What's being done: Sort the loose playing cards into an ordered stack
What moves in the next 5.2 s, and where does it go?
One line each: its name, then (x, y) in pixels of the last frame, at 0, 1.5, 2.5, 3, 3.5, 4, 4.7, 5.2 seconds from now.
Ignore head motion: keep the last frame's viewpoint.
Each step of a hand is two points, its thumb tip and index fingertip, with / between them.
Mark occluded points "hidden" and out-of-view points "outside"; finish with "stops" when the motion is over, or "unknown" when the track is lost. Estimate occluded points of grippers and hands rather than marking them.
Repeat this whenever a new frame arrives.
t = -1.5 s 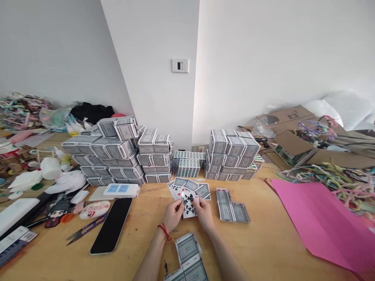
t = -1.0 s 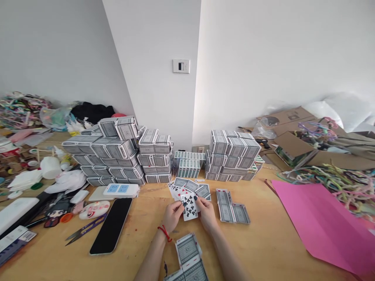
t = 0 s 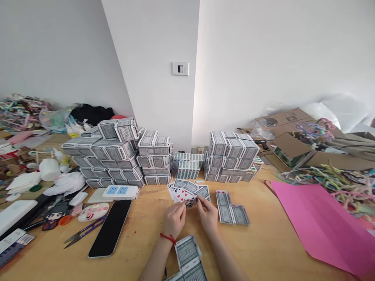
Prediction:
right hand: (199, 202)/(197, 198) (198, 201)/(196, 200) (197, 202)/(197, 205) (197, 203)/(195, 202) (197, 203)/(195, 202) (196, 204)/(195, 208) (196, 203)/(193, 204) (197, 204)/(194, 203)

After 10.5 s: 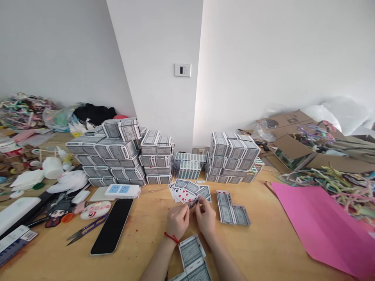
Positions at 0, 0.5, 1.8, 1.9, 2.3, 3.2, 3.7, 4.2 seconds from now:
black-suited playing card: (193, 203) (195, 203) (198, 204) (196, 203) (191, 208) stops
left hand: (187, 210)/(190, 206) (189, 210)/(193, 204) (191, 213)/(197, 206) (189, 211)/(193, 206) (186, 206)/(184, 214) stops
right hand: (198, 204)/(197, 200) (200, 204)/(200, 200) (203, 204)/(201, 207) (202, 203)/(200, 205) (200, 201)/(197, 208) (198, 202)/(193, 207) (196, 203)/(197, 212) (194, 205)/(196, 215)

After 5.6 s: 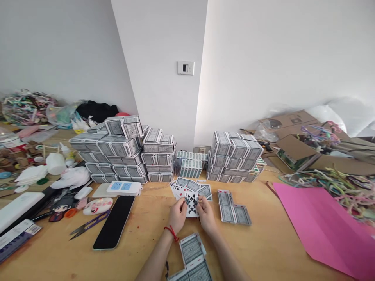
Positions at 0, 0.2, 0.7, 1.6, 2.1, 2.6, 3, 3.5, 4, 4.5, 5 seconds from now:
left hand: (188, 204)/(187, 210) (188, 204)/(187, 210) (186, 202)/(187, 201) (184, 200)/(184, 202) (184, 200)/(184, 203) (185, 202)/(184, 202) (185, 204)/(184, 204) (186, 204)/(186, 202) (185, 206)/(186, 205) stops

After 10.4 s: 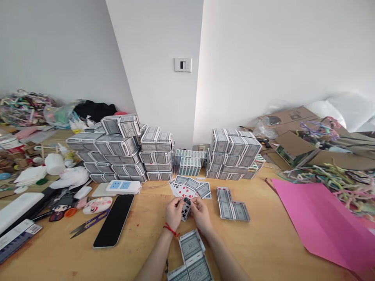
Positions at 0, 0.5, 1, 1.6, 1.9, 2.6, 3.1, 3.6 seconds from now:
black-suited playing card: (186, 209) (186, 210) (186, 210) (186, 207) (185, 207) (185, 209) (184, 208) (187, 201)
right hand: (191, 203)/(190, 205) (191, 203)/(191, 204) (190, 203)/(190, 204) (190, 204)/(189, 202) (189, 204)/(188, 202) (189, 204)/(190, 204) (191, 202)/(191, 202) (195, 200)/(194, 195)

